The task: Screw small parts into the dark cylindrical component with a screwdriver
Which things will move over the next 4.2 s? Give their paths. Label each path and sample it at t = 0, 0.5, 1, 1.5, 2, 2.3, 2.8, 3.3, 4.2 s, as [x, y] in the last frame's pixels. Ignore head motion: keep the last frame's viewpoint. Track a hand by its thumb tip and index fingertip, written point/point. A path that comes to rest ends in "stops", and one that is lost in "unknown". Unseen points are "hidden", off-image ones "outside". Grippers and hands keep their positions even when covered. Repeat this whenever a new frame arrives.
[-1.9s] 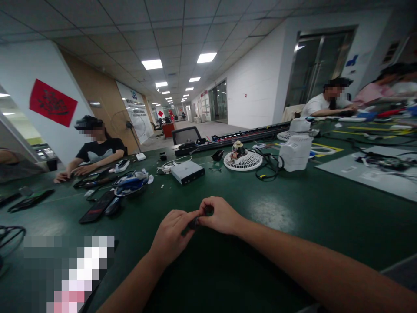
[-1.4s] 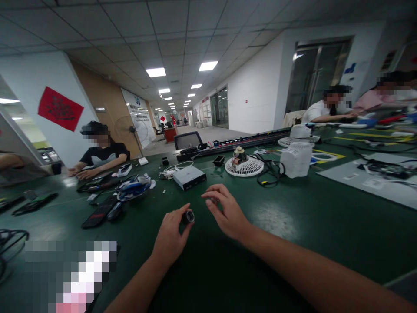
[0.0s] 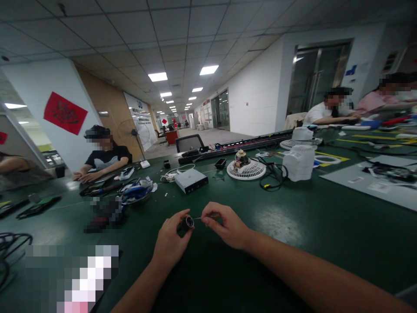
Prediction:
right hand: [203, 220]/[203, 222] [204, 219]/[203, 221] [205, 214]/[204, 217] [205, 213]/[205, 217] [206, 212]/[206, 216] [206, 213]/[207, 217] [209, 204]/[209, 208] stops

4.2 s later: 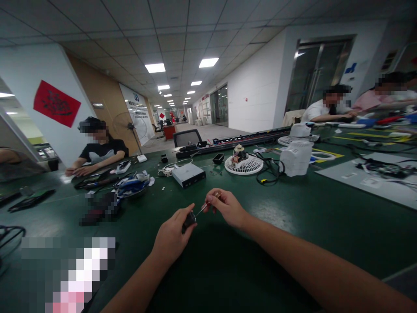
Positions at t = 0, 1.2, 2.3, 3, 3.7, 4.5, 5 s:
dark cylindrical component: [190, 220] [185, 220] [191, 227] [194, 233] [194, 233] [185, 222] [185, 220]
small screwdriver: [207, 204] [234, 178] [209, 217] [210, 217] [209, 218] [210, 202] [204, 203]
left hand: [192, 224]/[194, 205] [188, 223]/[189, 204] [198, 233]/[198, 207] [197, 237]/[206, 220] [197, 234]/[204, 219] [189, 223]/[189, 205] [190, 223]/[189, 204]
right hand: [205, 197]/[205, 202] [227, 182]/[228, 184] [202, 224]/[198, 223] [201, 232]/[204, 223] [201, 227]/[203, 223] [207, 202]/[201, 199] [207, 200]/[203, 200]

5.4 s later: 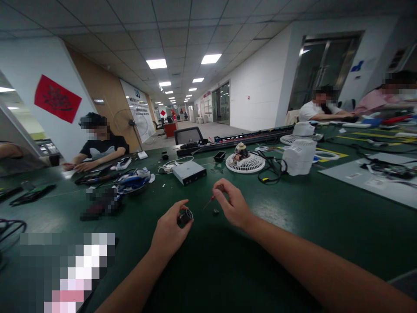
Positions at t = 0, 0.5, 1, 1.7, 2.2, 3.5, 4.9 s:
dark cylindrical component: [184, 217] [184, 219] [190, 224] [194, 227] [187, 217] stops
small screwdriver: [212, 199] [225, 201] [216, 204] [215, 208] [213, 202] [213, 198] [215, 210]
left hand: [189, 220]/[188, 201] [189, 221]/[189, 203] [196, 229]/[198, 208] [198, 233]/[203, 211] [192, 221]/[191, 199] [192, 224]/[192, 202] [187, 220]/[186, 202]
right hand: [215, 190]/[213, 192] [210, 214]/[213, 210] [200, 225]/[198, 222] [201, 227]/[205, 217] [208, 197]/[208, 202] [207, 195]/[210, 200] [199, 225]/[196, 220]

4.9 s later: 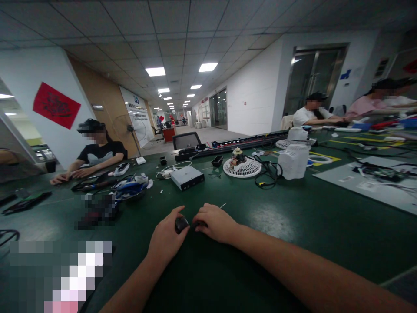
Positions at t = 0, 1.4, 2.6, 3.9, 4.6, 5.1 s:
dark cylindrical component: [181, 224] [188, 233] [184, 226] [186, 228] stops
small screwdriver: [212, 216] [212, 215] [204, 208] [205, 210] [218, 217] [213, 212]
left hand: [185, 226]/[184, 208] [194, 237]/[195, 215] [189, 228]/[187, 205] [190, 231]/[189, 207] [187, 232]/[189, 208] [192, 235]/[194, 210]
right hand: [196, 231]/[194, 227] [197, 229]/[197, 225] [203, 205]/[201, 207] [204, 202]/[203, 206] [204, 238]/[206, 228] [200, 225]/[195, 224]

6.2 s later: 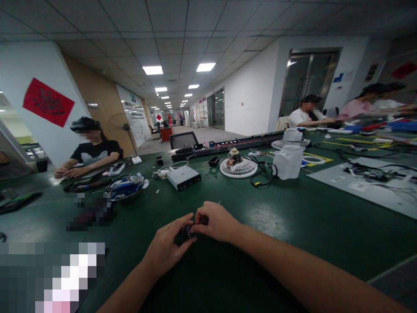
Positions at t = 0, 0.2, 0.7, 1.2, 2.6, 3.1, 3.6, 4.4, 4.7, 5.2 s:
dark cylindrical component: [185, 233] [189, 235] [179, 226] [181, 227] [178, 224] [179, 225] [181, 227] [178, 225] [179, 226] [184, 230]
small screwdriver: [207, 217] [209, 216] [213, 200] [202, 209] [201, 212] [200, 209] [201, 210] [210, 218] [203, 215] [206, 217]
left hand: [191, 239]/[192, 215] [192, 242]/[198, 221] [184, 228]/[183, 204] [186, 232]/[185, 207] [185, 228]/[183, 205] [185, 229]/[185, 207] [186, 232]/[186, 208] [181, 228]/[181, 206] [183, 230]/[183, 207] [191, 237]/[192, 211]
right hand: [191, 231]/[197, 226] [194, 235]/[202, 228] [208, 192]/[204, 198] [199, 204]/[199, 209] [194, 215]/[194, 215] [197, 209]/[196, 209] [198, 208]/[198, 211] [197, 235]/[201, 227] [199, 221]/[195, 217] [194, 229]/[191, 230]

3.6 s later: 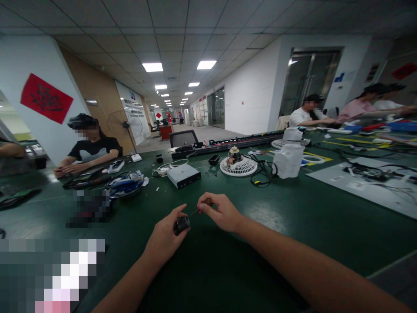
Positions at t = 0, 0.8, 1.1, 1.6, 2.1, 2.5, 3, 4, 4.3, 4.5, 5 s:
dark cylindrical component: [181, 224] [178, 222] [180, 223] [185, 227] [188, 232] [182, 222] [180, 223] stops
small screwdriver: [202, 207] [210, 215] [204, 213] [207, 215] [205, 214] [207, 200] [201, 206] stops
left hand: [187, 229]/[187, 205] [182, 225]/[182, 203] [184, 227]/[184, 204] [192, 234]/[193, 208] [190, 238]/[197, 216] [185, 225]/[185, 203] stops
right hand: [199, 205]/[199, 208] [198, 232]/[201, 224] [200, 219]/[196, 215] [195, 225]/[191, 226] [194, 232]/[198, 219] [201, 203]/[195, 201] [199, 205]/[196, 207] stops

